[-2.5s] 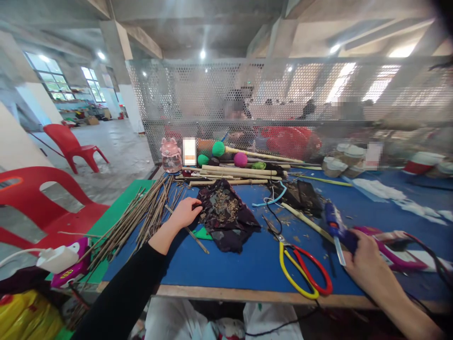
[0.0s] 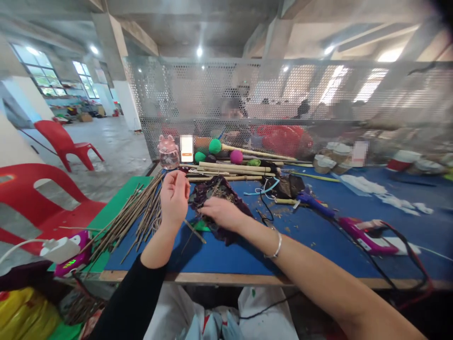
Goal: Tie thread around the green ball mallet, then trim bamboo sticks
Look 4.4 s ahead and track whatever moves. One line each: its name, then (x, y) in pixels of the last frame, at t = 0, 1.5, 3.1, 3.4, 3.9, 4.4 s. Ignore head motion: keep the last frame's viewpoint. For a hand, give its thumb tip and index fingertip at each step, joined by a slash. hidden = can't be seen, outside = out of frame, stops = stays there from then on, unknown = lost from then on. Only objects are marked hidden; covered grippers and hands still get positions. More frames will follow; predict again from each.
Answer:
camouflage cloth with shavings: (223, 205) (222, 207) (222, 207) (224, 202) (231, 207) (230, 214)
thin dark stick: hidden (181, 206) (200, 196) (213, 190) stops
thick gray bamboo stick: (189, 226) (143, 212) (146, 219) stops
left hand: (181, 175)/(185, 177) (160, 240)/(162, 217) (197, 220)/(200, 212) (235, 222)/(231, 224) (229, 209)/(230, 206) (206, 202)/(209, 199)
right hand: (208, 213)/(204, 215) (182, 238)/(179, 236) (290, 307)/(286, 312) (247, 216)/(249, 212) (255, 208)/(246, 205) (259, 209)/(249, 195)

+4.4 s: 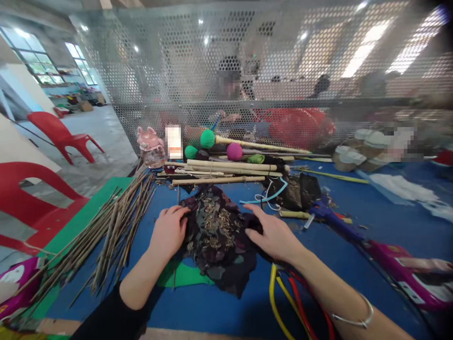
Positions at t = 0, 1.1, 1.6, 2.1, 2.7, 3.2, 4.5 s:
yellow and red scissors: (294, 297) (294, 297) (294, 297) (286, 293) outside outside (289, 302)
camouflage cloth with shavings: (216, 236) (216, 237) (215, 243) (201, 251) stops
green felt piece: (183, 275) (183, 275) (183, 275) (183, 275) outside hidden hidden
thin dark stick: (177, 236) (177, 236) (177, 236) (149, 217) (155, 223) stops
left hand: (186, 219)/(191, 213) (175, 227)/(184, 218) (175, 248)/(172, 234) (153, 229)/(151, 220) outside outside/(161, 327) (189, 247)/(187, 226)
right hand: (255, 229)/(244, 208) (253, 272)/(242, 235) unknown

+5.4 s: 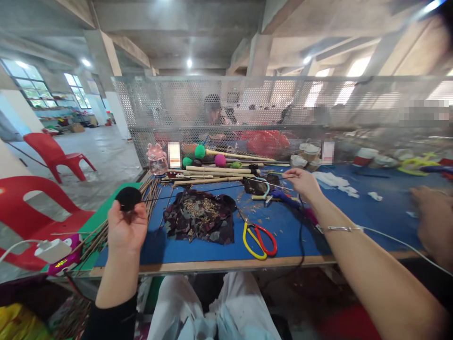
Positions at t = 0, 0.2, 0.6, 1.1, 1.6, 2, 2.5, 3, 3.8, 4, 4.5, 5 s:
black yarn ball: (128, 198) (97, 207) (203, 222) (205, 246) (208, 234) (199, 233) (205, 238) (204, 242) (199, 244) (197, 260) (196, 230) (199, 244)
left hand: (118, 201)/(126, 197) (91, 208)/(93, 206) (191, 218)/(197, 219) (200, 237)/(206, 236) (203, 233)/(201, 229) (193, 231)/(194, 229) (202, 236)/(201, 232) (202, 239)/(202, 235) (202, 247)/(199, 236) (198, 252)/(200, 245) (191, 232)/(191, 228) (195, 238)/(195, 229)
right hand: (281, 173)/(282, 176) (283, 196)/(284, 196) (245, 255)/(238, 213) (222, 224)/(227, 233) (207, 251)/(204, 243) (209, 257)/(216, 269) (214, 263)/(222, 276) (209, 262)/(212, 276) (212, 260)/(219, 275) (212, 259)/(216, 269) (203, 263)/(209, 282) (211, 258)/(214, 272)

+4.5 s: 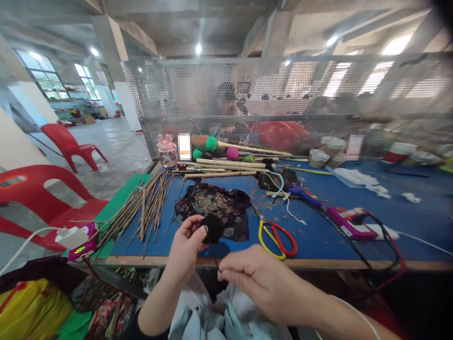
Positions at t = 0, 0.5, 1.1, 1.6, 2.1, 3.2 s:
black yarn ball: (212, 228) (216, 243) (209, 222) (212, 224) (220, 241) (241, 160)
left hand: (207, 230)/(206, 224) (212, 236)/(210, 226) (200, 217)/(205, 214) (214, 224)/(206, 218) (218, 221)/(223, 232) (210, 196)/(211, 191)
right hand: (224, 265)/(229, 285) (230, 259)/(233, 273) (220, 272)/(227, 283) (221, 233)/(231, 248) (227, 231)/(232, 242) (245, 164)/(242, 154)

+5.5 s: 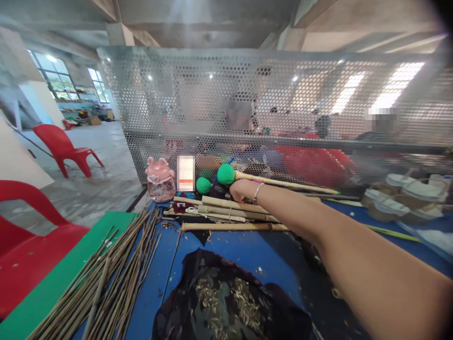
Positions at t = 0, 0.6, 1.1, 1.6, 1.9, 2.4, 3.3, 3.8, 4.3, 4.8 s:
camouflage cloth with shavings: (228, 302) (228, 302) (228, 302) (228, 302) (228, 302) (228, 302) (228, 302) (231, 330) outside outside
olive green and gray yarn bunch: hidden (260, 189) (443, 61) (249, 170) (258, 164) (253, 173) (246, 186) stops
black yarn bundle: (219, 192) (219, 192) (182, 315) (227, 189) (240, 152) (243, 195) (238, 194) (218, 196) stops

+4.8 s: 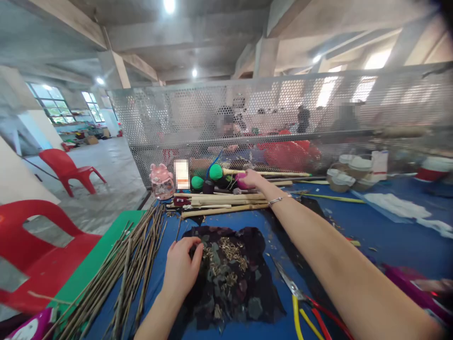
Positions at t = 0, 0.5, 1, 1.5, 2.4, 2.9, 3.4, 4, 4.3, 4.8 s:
yellow and red scissors: (303, 307) (306, 321) (314, 301) (342, 331) stops
camouflage cloth with shavings: (226, 274) (226, 279) (224, 274) (231, 276) (234, 279) (231, 292) (237, 281) stops
thin bamboo twig: hidden hidden hidden hidden hidden hidden (230, 252) (231, 284) (277, 232) (287, 222)
left hand: (200, 245)/(201, 243) (200, 223)/(200, 224) (239, 330)/(241, 307) (250, 317)/(249, 300) (153, 270)/(159, 263) (195, 264)/(202, 257) (227, 249)/(230, 245) (217, 279)/(219, 251) (191, 239)/(188, 233) (181, 234)/(175, 229)
right hand: (236, 178)/(238, 175) (298, 308)/(287, 290) (320, 308)/(310, 291) (250, 245)/(252, 245) (249, 247)/(245, 235) (229, 263)/(219, 250) (235, 258)/(225, 257) (249, 274)/(241, 288) (312, 219)/(302, 232) (304, 217)/(291, 223)

